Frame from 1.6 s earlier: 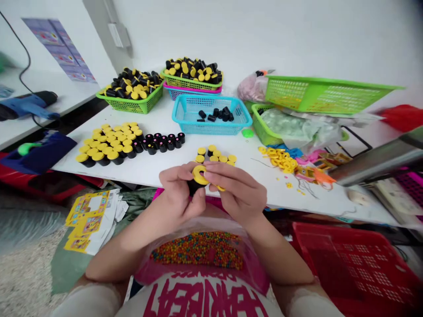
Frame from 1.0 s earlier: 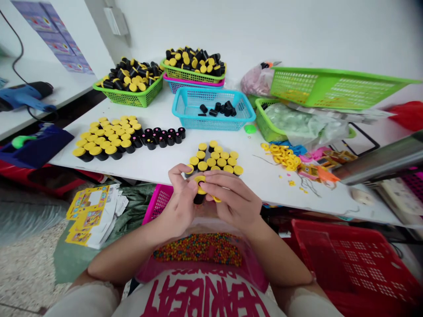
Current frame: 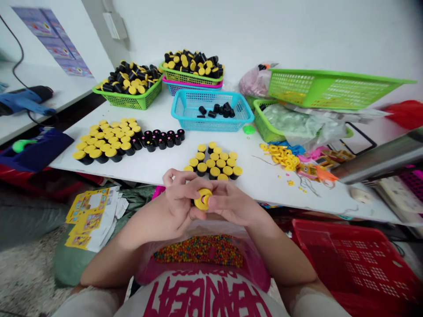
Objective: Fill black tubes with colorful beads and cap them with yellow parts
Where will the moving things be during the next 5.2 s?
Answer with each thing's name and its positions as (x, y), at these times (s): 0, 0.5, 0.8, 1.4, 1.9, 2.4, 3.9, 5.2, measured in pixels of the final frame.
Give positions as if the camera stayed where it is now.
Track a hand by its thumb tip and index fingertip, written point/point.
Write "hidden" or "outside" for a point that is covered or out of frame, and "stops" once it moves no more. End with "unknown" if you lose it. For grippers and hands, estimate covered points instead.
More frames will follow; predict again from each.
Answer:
black tube: (199, 199) (195, 198) (179, 181) (193, 166) stops
yellow cap: (203, 199) (195, 192) (179, 176) (193, 160) stops
black tube: hidden hidden hidden hidden (136, 144) (203, 198) (201, 211) (175, 182)
yellow cap: hidden hidden hidden (269, 138) (264, 138) (213, 183) (200, 199) (174, 176)
left hand: (205, 210)/(206, 202) (194, 199)/(192, 184) (184, 179)/(171, 159) (146, 146)/(138, 137) (140, 146)/(136, 142) (207, 210)/(199, 193) (200, 184)/(214, 181) (184, 184)/(172, 155)
right hand: (207, 206)/(196, 190) (207, 197)/(198, 177) (259, 143)/(259, 140) (268, 140)/(272, 136) (261, 140)/(267, 135) (223, 194)/(219, 182) (213, 214)/(203, 197) (259, 152)/(259, 149)

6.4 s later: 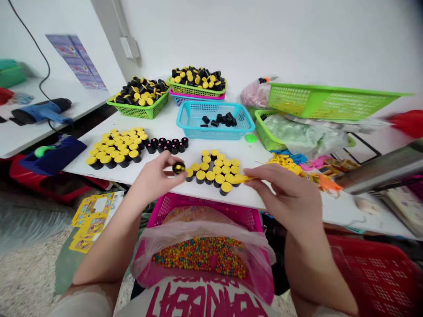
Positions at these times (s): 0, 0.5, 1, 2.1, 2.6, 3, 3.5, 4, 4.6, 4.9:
black tube: (178, 168) (203, 198) (201, 201) (200, 207) (184, 194) (191, 178) stops
yellow cap: (239, 179) (210, 193) (200, 192) (206, 210) (184, 188) (190, 172) (193, 170) stops
black tube: hidden hidden hidden hidden hidden hidden (145, 147) (181, 166) (209, 198) (210, 203)
yellow cap: hidden hidden hidden hidden hidden hidden (271, 149) (237, 163) (216, 193) (212, 192)
left hand: (185, 174)/(172, 170) (212, 208)/(208, 198) (195, 194)/(198, 187) (199, 216)/(211, 205) (189, 198)/(188, 188) (196, 180)/(189, 165) (153, 150)/(143, 146) (187, 172)/(175, 162) (213, 204)/(213, 191) (204, 183)/(205, 185)
right hand: (250, 181)/(245, 174) (232, 208)/(221, 200) (218, 207)/(207, 200) (207, 219)/(194, 201) (251, 169)/(244, 157) unknown

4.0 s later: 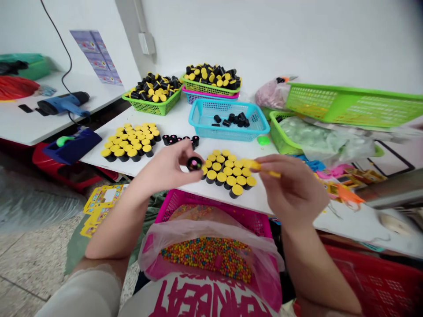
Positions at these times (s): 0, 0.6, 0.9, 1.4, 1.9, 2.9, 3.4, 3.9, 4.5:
black tube: (194, 164) (222, 198) (222, 204) (223, 205) (224, 209) (192, 184) (201, 181) stops
yellow cap: (254, 166) (233, 193) (227, 191) (226, 191) (231, 207) (194, 179) (203, 175) stops
black tube: hidden hidden hidden hidden hidden hidden hidden (165, 145) (178, 168)
yellow cap: hidden hidden hidden hidden hidden hidden (301, 161) (302, 156) (259, 177)
left hand: (200, 170)/(189, 160) (227, 206)/(227, 193) (219, 184)/(218, 185) (219, 184)/(219, 186) (224, 219)/(231, 194) (197, 183)/(192, 170) (189, 160)/(182, 153) (182, 148)/(171, 141) (183, 171)/(178, 165)
right hand: (260, 174)/(259, 168) (247, 210)/(241, 205) (225, 213)/(229, 189) (226, 208)/(224, 191) (235, 227)/(220, 184) (308, 166)/(307, 164) (302, 164)/(302, 160) (305, 155)/(297, 150) (261, 174)/(256, 170)

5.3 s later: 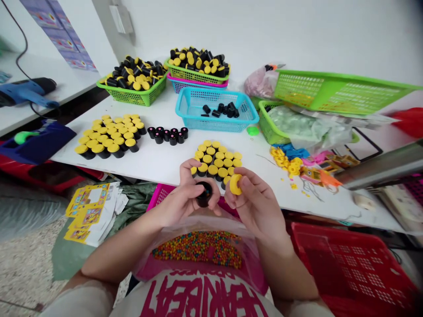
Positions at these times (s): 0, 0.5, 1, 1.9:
black tube: (203, 194) (204, 194) (204, 203) (208, 214)
yellow cap: (236, 184) (215, 199) (208, 201) (210, 213)
left hand: (204, 185)/(201, 169) (196, 187)/(196, 177) (207, 197)/(212, 205) (206, 215)/(205, 194)
right hand: (241, 179)/(233, 172) (220, 195)/(214, 188) (211, 196)/(212, 193) (222, 223)/(216, 204)

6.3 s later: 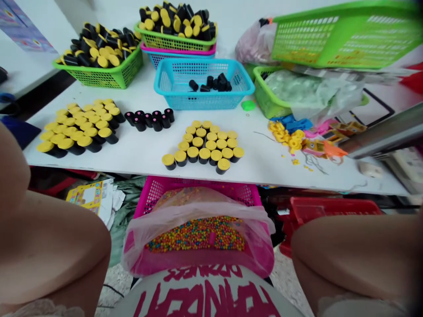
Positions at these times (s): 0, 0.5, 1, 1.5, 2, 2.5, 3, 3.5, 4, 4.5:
black tube: hidden hidden hidden (126, 119) (126, 121) (183, 169) (191, 179) (191, 181) (196, 198) (192, 196)
yellow cap: hidden hidden hidden (302, 140) (264, 136) (195, 167) (197, 173) (196, 174) (196, 186) (202, 197)

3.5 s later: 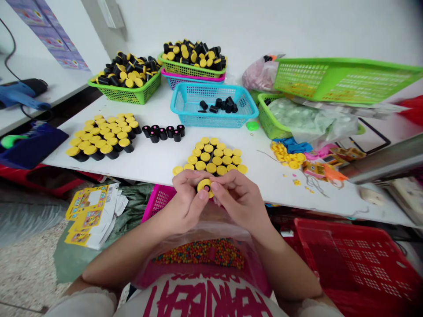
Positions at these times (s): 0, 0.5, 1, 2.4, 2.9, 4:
black tube: (202, 193) (205, 209) (203, 206) (204, 181) (204, 181) hidden
yellow cap: (206, 187) (205, 198) (211, 208) (205, 174) stops
yellow cap: hidden hidden hidden (290, 155) (251, 169) (208, 206)
left hand: (205, 194)/(202, 185) (201, 181)/(211, 177) (213, 225)/(220, 198) (177, 133)/(173, 121) (180, 138)/(176, 136) unknown
right hand: (214, 185)/(214, 187) (211, 207)/(203, 192) (212, 214)/(202, 174) (291, 156)/(287, 153) (259, 162)/(253, 161) (203, 220)/(206, 199)

